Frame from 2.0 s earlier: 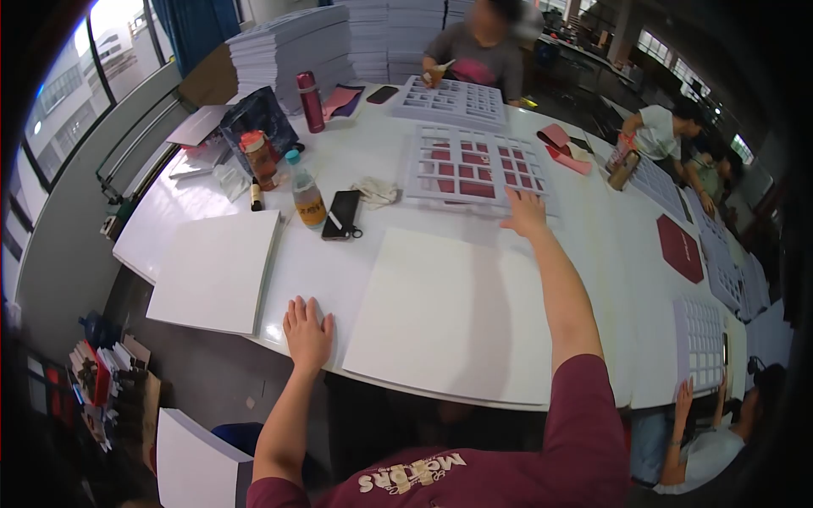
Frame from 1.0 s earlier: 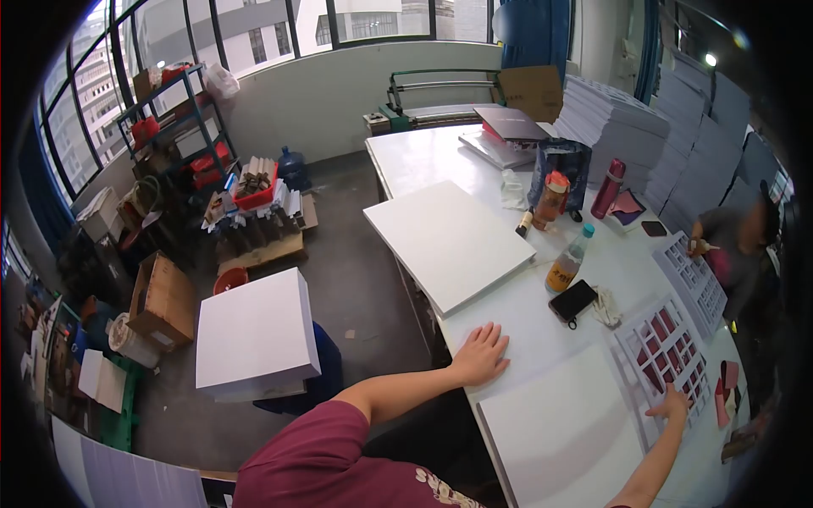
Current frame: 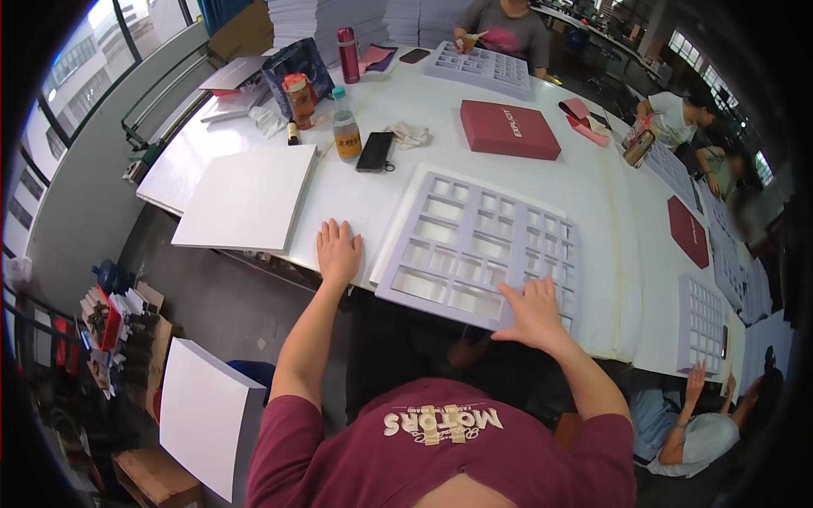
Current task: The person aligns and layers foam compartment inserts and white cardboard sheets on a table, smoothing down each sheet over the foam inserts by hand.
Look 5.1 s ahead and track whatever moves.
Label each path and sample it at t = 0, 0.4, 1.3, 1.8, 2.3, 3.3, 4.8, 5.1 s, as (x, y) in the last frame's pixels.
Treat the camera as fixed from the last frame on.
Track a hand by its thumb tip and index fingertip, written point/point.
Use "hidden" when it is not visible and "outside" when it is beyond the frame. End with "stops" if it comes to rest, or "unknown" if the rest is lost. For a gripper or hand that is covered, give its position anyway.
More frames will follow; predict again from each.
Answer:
lavender foam compartment insert: (486, 251) (529, 240) (561, 241) (481, 240) (401, 333) (401, 333) hidden hidden
white cardboard sheet: (246, 197) (246, 197) (246, 197) (246, 197) (244, 202) (334, 211) (480, 240) (479, 242)
left hand: (357, 237)/(342, 223) (355, 238)/(344, 224) (378, 288)/(367, 273) (372, 279)/(358, 263) (286, 244)/(277, 248) (323, 286)/(298, 265) (393, 250)/(393, 245) (396, 251)/(396, 246)
right hand: (497, 338)/(503, 287) (482, 322)/(488, 274) (552, 339)/(560, 331) (555, 342)/(565, 329) (546, 298)/(550, 288) (443, 273)/(433, 247) (562, 324)/(569, 303) (562, 324)/(568, 306)

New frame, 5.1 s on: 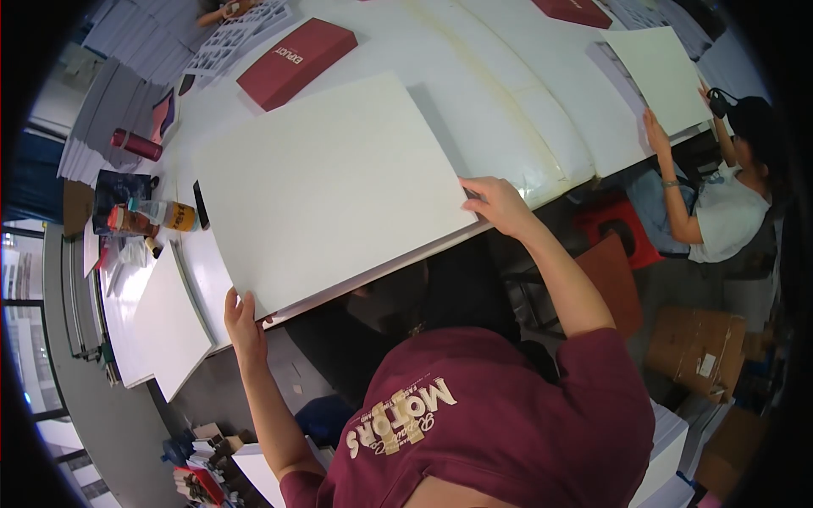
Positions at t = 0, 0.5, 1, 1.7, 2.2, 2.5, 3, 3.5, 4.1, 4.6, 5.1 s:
left hand: (249, 290)/(249, 282) (248, 291)/(248, 282) (247, 291)/(248, 281) (250, 291)/(247, 280) (253, 294)/(242, 277) (257, 295)/(248, 278) (258, 295)/(249, 280) (260, 297)/(249, 278) (261, 297)/(250, 277) (256, 298)/(249, 276) (271, 295)/(249, 277)
right hand: (467, 205)/(460, 180) (464, 204)/(456, 179) (464, 203)/(455, 177) (404, 289)/(379, 257) (407, 287)/(374, 259) (405, 286)/(373, 259) (403, 291)/(374, 258) (399, 245)/(406, 196) (364, 120)/(377, 94) (304, 157)/(312, 123) (247, 251)/(232, 222)

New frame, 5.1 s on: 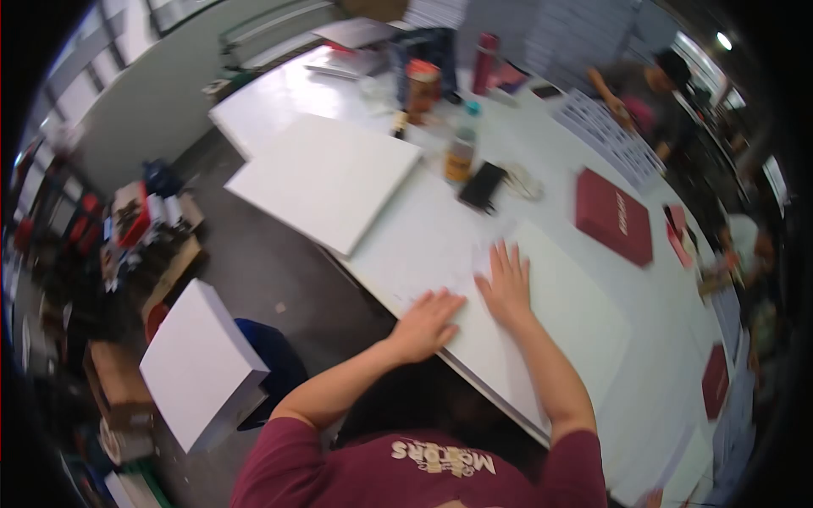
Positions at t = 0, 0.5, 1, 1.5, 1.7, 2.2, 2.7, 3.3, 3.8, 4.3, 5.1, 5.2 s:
left hand: (453, 329)/(460, 298) (453, 329)/(460, 298) (455, 325)/(460, 293) (444, 252)/(431, 222) (445, 258)/(437, 234) (439, 258)/(433, 236) stops
right hand: (477, 279)/(497, 249) (579, 322)/(596, 303) (630, 394)/(644, 391) (633, 385)/(647, 392) (636, 383)/(648, 390) stops

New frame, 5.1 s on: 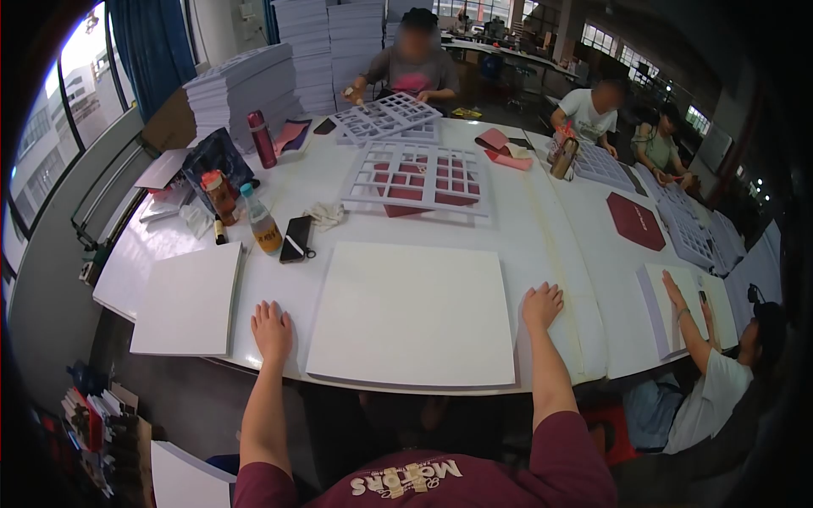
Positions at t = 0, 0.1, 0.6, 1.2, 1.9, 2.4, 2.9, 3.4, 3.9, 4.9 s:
right hand: (533, 290)/(547, 284) (533, 290)/(547, 284) (533, 290)/(547, 285) (533, 290)/(547, 284) (534, 290)/(548, 284) (533, 290)/(547, 285) (533, 289)/(547, 284) (532, 289)/(545, 280) (435, 227)/(438, 191) (424, 228)/(430, 193)

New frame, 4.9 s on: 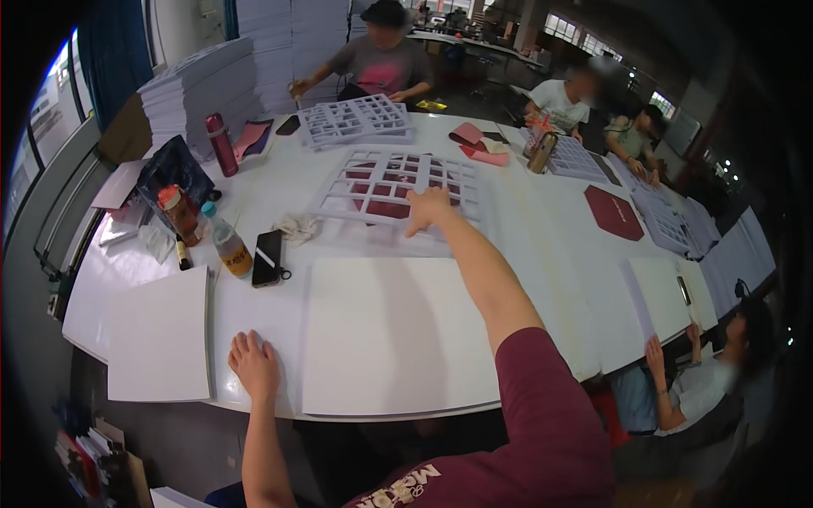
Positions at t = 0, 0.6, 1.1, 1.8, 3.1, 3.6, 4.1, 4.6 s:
lavender foam compartment insert: (400, 188) (409, 369) (394, 370) (465, 375) (458, 348) (509, 371) (570, 407) (570, 407)
left hand: (265, 346)/(250, 334) (264, 348)/(249, 337) (276, 366)/(257, 349) (282, 395)/(274, 378) (326, 421)/(303, 412) (280, 411)/(256, 386) (210, 399)/(185, 399) (201, 383)/(195, 391)
right hand: (410, 240)/(413, 200) (469, 424)/(462, 375) (432, 420)/(423, 373) (481, 398)/(502, 357) (502, 403)/(514, 382) (515, 393)/(527, 365) (535, 371)/(556, 345) (513, 386)/(523, 360)

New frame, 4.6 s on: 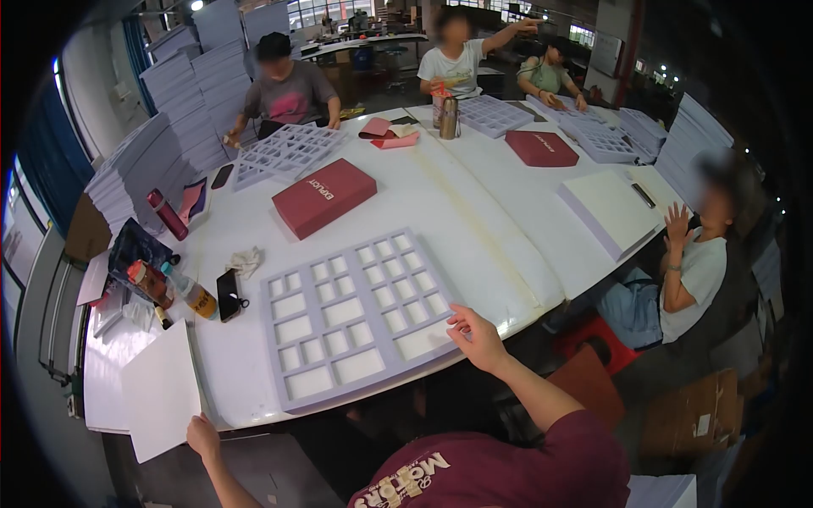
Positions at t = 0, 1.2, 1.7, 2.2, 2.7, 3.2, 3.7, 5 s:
white cardboard sheet: (161, 390) (258, 345) (325, 300) (349, 314) (351, 313) (350, 313) (349, 318) (347, 321)
left hand: (202, 415)/(200, 424) (224, 438)/(200, 432) (254, 388)/(248, 375) (275, 378)/(269, 370) (275, 375)/(270, 366) (275, 370)/(268, 361) (276, 373)/(267, 364) (274, 379)/(268, 360)
right hand: (451, 332)/(452, 305) (367, 356)/(351, 342) (455, 304)/(450, 289) (468, 326)/(466, 310) (468, 329)/(465, 312) (467, 328)/(465, 312) (446, 363)/(437, 340) (387, 403)/(366, 378)

